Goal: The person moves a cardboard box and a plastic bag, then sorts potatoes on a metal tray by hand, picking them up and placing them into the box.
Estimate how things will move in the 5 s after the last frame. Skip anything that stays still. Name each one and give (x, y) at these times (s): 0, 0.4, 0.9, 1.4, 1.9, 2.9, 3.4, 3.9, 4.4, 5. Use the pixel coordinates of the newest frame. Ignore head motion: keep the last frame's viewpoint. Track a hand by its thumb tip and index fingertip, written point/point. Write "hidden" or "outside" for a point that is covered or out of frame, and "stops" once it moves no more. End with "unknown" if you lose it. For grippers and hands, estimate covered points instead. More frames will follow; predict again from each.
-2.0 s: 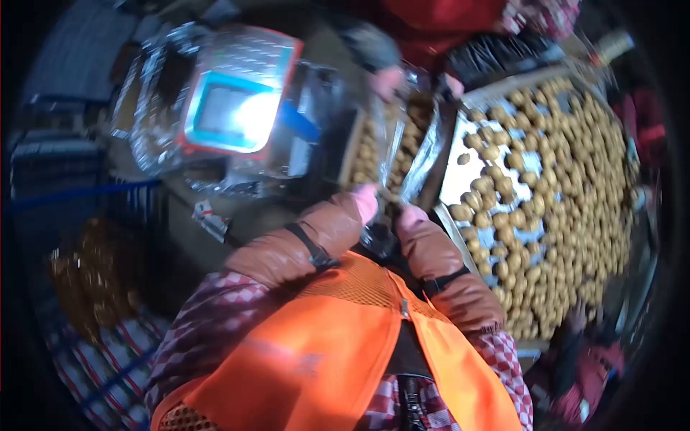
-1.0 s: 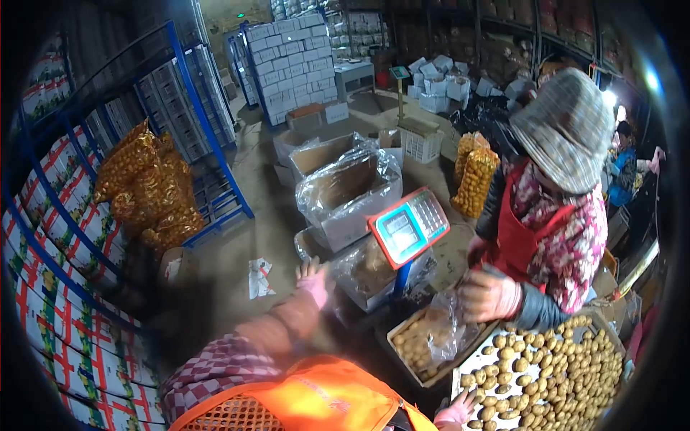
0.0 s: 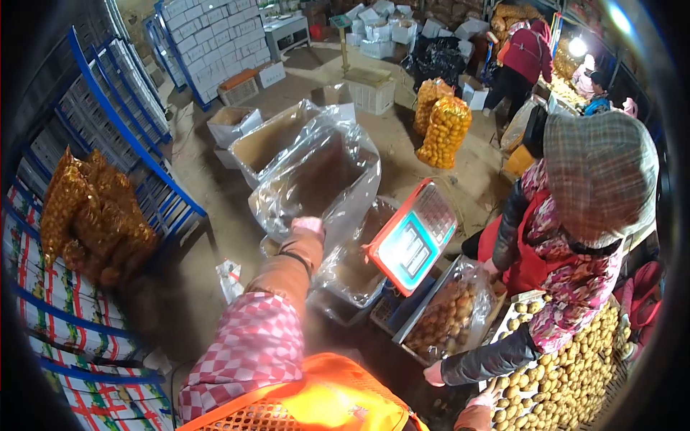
plastic-lined white cardboard box: (318, 185) (293, 224) (270, 399) outside outside (554, 409) (532, 321) (489, 284) (459, 301) (465, 311)
left hand: (319, 233)/(315, 230) (300, 273)/(296, 266) (258, 416)/(241, 398) outside outside (562, 380)/(563, 363) (495, 346)/(486, 322) (445, 296)/(425, 286) (421, 305)/(411, 299) (436, 317)/(436, 304)
right hand: (475, 392)/(496, 378) (472, 394)/(496, 377) (483, 387)/(496, 377) (490, 396)/(508, 386) outside outside outside outside outside outside

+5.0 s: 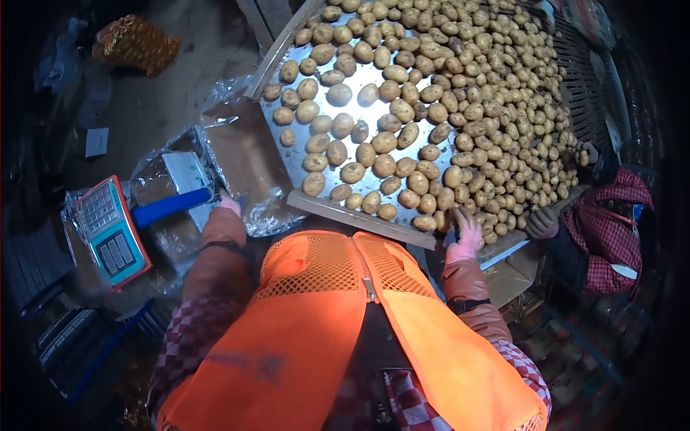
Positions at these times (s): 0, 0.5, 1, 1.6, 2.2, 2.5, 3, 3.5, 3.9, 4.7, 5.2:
plastic-lined white cardboard box: (246, 162) (242, 142) stops
potato: hidden hidden hidden hidden (482, 176) (508, 279) hidden hidden hidden hidden hidden
potato: hidden hidden hidden hidden hidden (444, 161) (447, 162) (540, 247) hidden hidden hidden
left hand: (237, 195)/(227, 185) (365, 160)/(367, 128) (417, 132)/(415, 120) (404, 160)/(412, 137) (358, 141)/(361, 127) (351, 145)/(355, 130) (372, 152)/(374, 136) (393, 176)/(406, 162) (373, 136)/(370, 110) (282, 151)/(276, 138) (264, 162)/(262, 152)
right hand: (452, 225)/(455, 206) (415, 196)/(410, 174) (427, 211)/(422, 202) (487, 179)/(482, 177) (482, 180)/(481, 173) (508, 263)/(509, 254) (453, 185)/(450, 164) (548, 254)/(544, 240) (573, 297)/(578, 306) (463, 200)/(486, 188) (404, 173)/(408, 146)

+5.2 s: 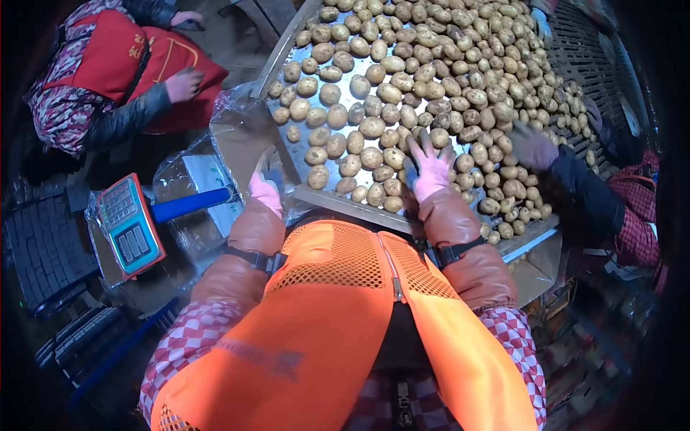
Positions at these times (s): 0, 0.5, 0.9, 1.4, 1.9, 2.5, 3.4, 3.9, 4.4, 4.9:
potato: hidden hidden hidden (414, 168) (384, 176) (407, 180) (517, 252) hidden hidden hidden
potato: hidden hidden hidden hidden hidden (410, 135) (531, 236) hidden hidden hidden
potato: hidden hidden hidden hidden hidden hidden hidden hidden (375, 164) (408, 149)
left hand: (272, 158)/(271, 149) (325, 143)/(331, 128) (316, 185)/(322, 164) (368, 168)/(370, 148) (345, 103)/(347, 82) (326, 101)/(322, 93) (401, 151)/(404, 122) (371, 180)/(384, 164) (330, 96)/(326, 83) (324, 74)/(329, 54)
right hand: (409, 164)/(410, 135) (406, 157)/(402, 129) (380, 170)/(382, 137) (414, 146)/(403, 142) (382, 166)/(373, 152) (396, 158)/(393, 141) (525, 232)/(526, 228) (470, 135)/(474, 117) (369, 179)/(359, 157) (409, 129)/(391, 119)

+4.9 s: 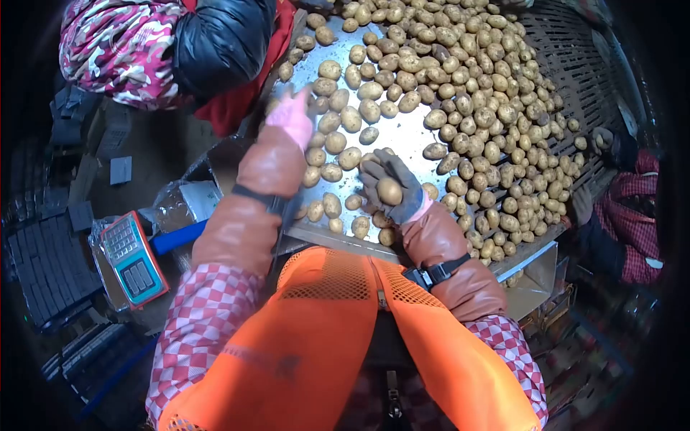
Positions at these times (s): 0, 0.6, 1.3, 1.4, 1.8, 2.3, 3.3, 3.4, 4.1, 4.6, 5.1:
potato: (389, 191) (406, 216) hidden hidden hidden hidden hidden hidden hidden hidden hidden
potato: (369, 163) (389, 189) hidden hidden hidden hidden hidden hidden hidden hidden hidden
potato: hidden hidden hidden hidden (368, 155) (464, 213) hidden hidden hidden hidden hidden
potato: hidden hidden hidden hidden hidden hidden hidden hidden hidden (329, 88) (424, 169)
left hand: (305, 113)/(309, 91) (378, 110)/(367, 95) (329, 186)/(316, 163) (346, 206)/(343, 178) (307, 203)/(316, 176) (283, 178)/(281, 162) (356, 205)/(359, 175) (353, 207)/(357, 177) (286, 198)/(287, 178) (300, 149)/(292, 131) (308, 167)/(309, 149)
right hand: (389, 172)/(373, 158) (403, 188)/(387, 175) (516, 219)/(517, 214) (447, 199)/(463, 184) (373, 180)/(370, 161) (456, 212)/(450, 206) (413, 133)/(412, 124) (421, 122)/(435, 104) (318, 91)/(312, 76) (332, 92)/(325, 83) (432, 145)/(408, 147)

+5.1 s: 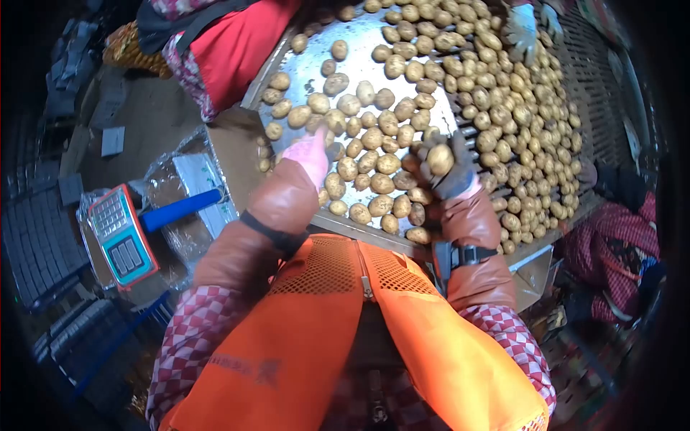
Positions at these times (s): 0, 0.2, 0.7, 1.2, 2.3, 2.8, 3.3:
potato: (440, 159) (424, 213) (484, 260) hidden hidden hidden hidden
potato: hidden hidden (491, 240) (474, 254) hidden hidden hidden
potato: hidden hidden hidden hidden hidden (513, 176) (522, 219)
left hand: (318, 145)/(319, 126) (332, 136)/(320, 121) (407, 121)/(405, 100) (471, 240)/(483, 220) (385, 191)/(392, 157) (375, 185)/(388, 160) (372, 182)/(379, 157)
right hand: (451, 137)/(426, 135) (424, 201)/(410, 182) (490, 250)/(488, 235) (497, 264)/(491, 247) (517, 276)/(509, 264) (497, 172)/(505, 162) (532, 208)/(525, 200)

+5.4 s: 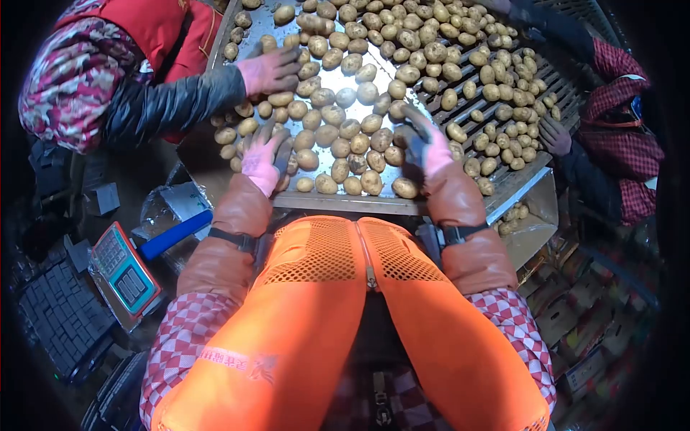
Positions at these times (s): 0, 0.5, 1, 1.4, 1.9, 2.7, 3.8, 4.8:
potato: hidden hidden hidden hidden (385, 123) (375, 134) (389, 132) (423, 144)
left hand: (287, 148)/(287, 132) (316, 162)/(308, 134) (310, 164)/(307, 137) (313, 133)/(313, 117) (300, 145)/(292, 128) (374, 123)/(379, 109) (386, 125)/(375, 104) (415, 130)/(413, 132)
right hand: (403, 129)/(403, 115) (413, 157)/(421, 134) (350, 130)/(351, 112) (384, 117)/(373, 99) (388, 134)/(386, 116) (381, 129)/(371, 118) (366, 148)/(372, 126) (409, 155)/(418, 119)

